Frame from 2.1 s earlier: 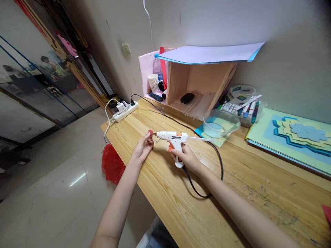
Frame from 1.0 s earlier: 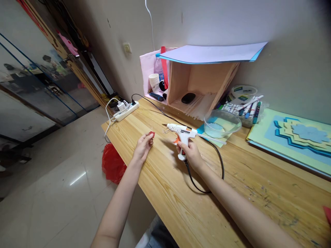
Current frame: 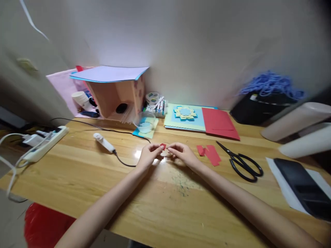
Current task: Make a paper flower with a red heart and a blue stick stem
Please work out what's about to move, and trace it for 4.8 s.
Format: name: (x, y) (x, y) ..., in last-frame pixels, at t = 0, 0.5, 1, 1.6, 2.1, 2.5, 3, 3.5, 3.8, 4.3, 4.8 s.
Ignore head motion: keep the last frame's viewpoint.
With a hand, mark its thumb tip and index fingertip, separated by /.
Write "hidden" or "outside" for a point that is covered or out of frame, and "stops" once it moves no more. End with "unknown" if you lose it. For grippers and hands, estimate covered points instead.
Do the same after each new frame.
small red paper heart: (163, 147) (182, 148) (182, 148) (182, 149) (182, 146) (205, 138) (207, 140) stops
black scissors: (237, 159) (237, 159) (237, 159) (237, 159) (236, 156) (245, 147) (217, 162) (216, 162) (216, 162) (213, 162) (220, 160)
left hand: (165, 147)/(165, 149) (183, 148)/(181, 149) (183, 149)/(181, 149) (184, 150)/(181, 152) (184, 145)/(181, 150) (209, 138)/(204, 143) (211, 140)/(207, 145) (212, 142)/(207, 146) (212, 142)/(208, 146) (211, 141)/(207, 147) (211, 141)/(208, 142)
right hand: (169, 149)/(167, 150) (186, 149)/(184, 152) (186, 148)/(184, 152) (191, 145)/(189, 149) (244, 165)/(245, 160) (235, 149)/(240, 152) (225, 162)/(207, 171) (222, 162)/(208, 172) (218, 164)/(208, 172) (208, 166)/(208, 171) (227, 159)/(210, 168)

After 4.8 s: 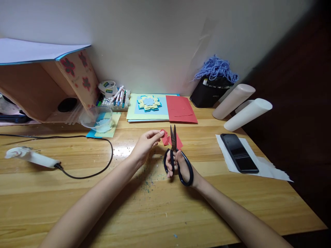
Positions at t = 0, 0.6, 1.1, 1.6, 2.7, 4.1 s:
left hand: (166, 133)/(165, 134) (167, 135)/(164, 138) (167, 137)/(166, 140) (166, 137)/(165, 140) (166, 137)/(163, 143) (161, 129)/(161, 135)
right hand: (179, 149)/(168, 160) (172, 155)/(164, 164) (171, 155)/(164, 165) (172, 156)/(164, 166) (165, 159)/(169, 163) (181, 150)/(171, 159)

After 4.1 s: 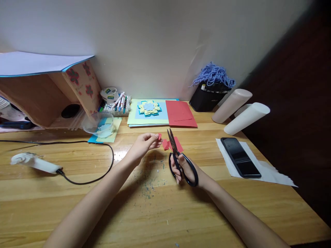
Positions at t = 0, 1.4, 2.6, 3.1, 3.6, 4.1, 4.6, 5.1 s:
small red paper heart: (159, 137) (159, 140) hidden (141, 140) (146, 151) (144, 152) (143, 153) (142, 153)
black scissors: (176, 154) (171, 160) (172, 158) (172, 157) (172, 158) (172, 158) (173, 158) (169, 157)
left hand: (161, 135)/(161, 140) (165, 142)/(159, 148) (150, 145)/(146, 151) (147, 142)/(146, 143) (149, 147)/(148, 149) (162, 158)/(161, 151) (155, 152)/(156, 153) (95, 120)/(98, 117)
right hand: (181, 155)/(172, 164) (173, 164)/(170, 172) (168, 173)/(176, 166) (170, 173)/(177, 160) (171, 173)/(178, 160) (171, 173)/(176, 158) (173, 172)/(178, 158) (175, 163)/(178, 157)

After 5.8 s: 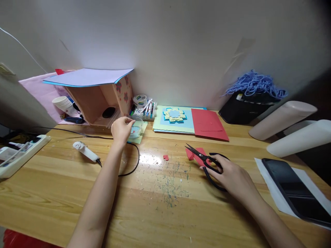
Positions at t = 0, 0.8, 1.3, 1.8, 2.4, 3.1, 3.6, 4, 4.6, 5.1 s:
white hot glue gun: (86, 151) (86, 151) (86, 151) (86, 151) (86, 151) (86, 151) (86, 151) (86, 151) (91, 167) (177, 136)
small red paper heart: (166, 157) (166, 157) (169, 149) (172, 140) (167, 135) (161, 156) (170, 140) (169, 137) stops
black scissors: (206, 160) (218, 154) (213, 154) (216, 159) stops
layered yellow and blue paper flower: (174, 114) (174, 114) (174, 114) (174, 114) (171, 113) (165, 162) stops
left hand: (133, 120)/(132, 122) (167, 150)/(165, 148) (171, 159)/(169, 156) (175, 138)/(173, 141) (168, 134)/(168, 136) (162, 157)/(162, 159) (148, 159)/(152, 166) (98, 162)/(88, 162) (94, 191)/(95, 185) (120, 216)/(140, 195)
right hand: (205, 167)/(209, 160) (218, 157)/(227, 153) (217, 156)/(218, 154) (187, 118)/(189, 116) (179, 110)/(179, 111) (176, 161)/(179, 151) (171, 139)/(171, 141) (146, 145)/(142, 146) (80, 186)/(83, 175) (169, 146)/(165, 156)

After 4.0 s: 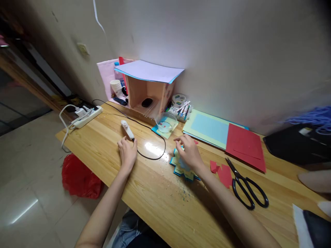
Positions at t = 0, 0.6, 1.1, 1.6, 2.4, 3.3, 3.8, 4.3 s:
white hot glue gun: (128, 130) (136, 142) (217, 147) (214, 166) (210, 165) (209, 165) (212, 164) (192, 143)
left hand: (135, 140)/(128, 137) (135, 160)/(136, 156) (148, 184)/(167, 178) (186, 174)/(187, 153) (183, 164)/(186, 158) (181, 163)/(185, 161) (179, 163)/(184, 161) (161, 157)/(164, 162)
right hand: (178, 142)/(174, 142) (131, 153)/(130, 146) (205, 152)/(196, 158) (207, 173)/(203, 185) (206, 174)/(209, 184) (207, 173)/(211, 185) (206, 171)/(210, 182) (184, 151)/(179, 151)

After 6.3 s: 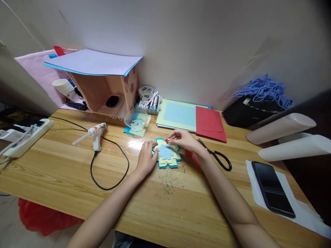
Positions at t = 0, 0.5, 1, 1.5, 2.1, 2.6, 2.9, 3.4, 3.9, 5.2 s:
small red paper heart: (167, 141) (167, 151) stops
left hand: (156, 150)/(158, 145) (161, 151)/(160, 144) (164, 154)/(160, 144) (165, 152)/(160, 143) (166, 152)/(160, 142) (149, 145)/(152, 141) (148, 145)/(151, 142) (148, 145)/(152, 142) (150, 147)/(155, 144) (146, 156)/(148, 148)
right hand: (169, 142)/(168, 139) (168, 149)/(168, 151) (168, 150)/(169, 152) (169, 151)/(169, 152) (169, 148)/(173, 148) (177, 156)/(170, 153) (177, 159)/(169, 152) (175, 161)/(166, 155) (172, 161)/(167, 157) (170, 152)/(169, 144)

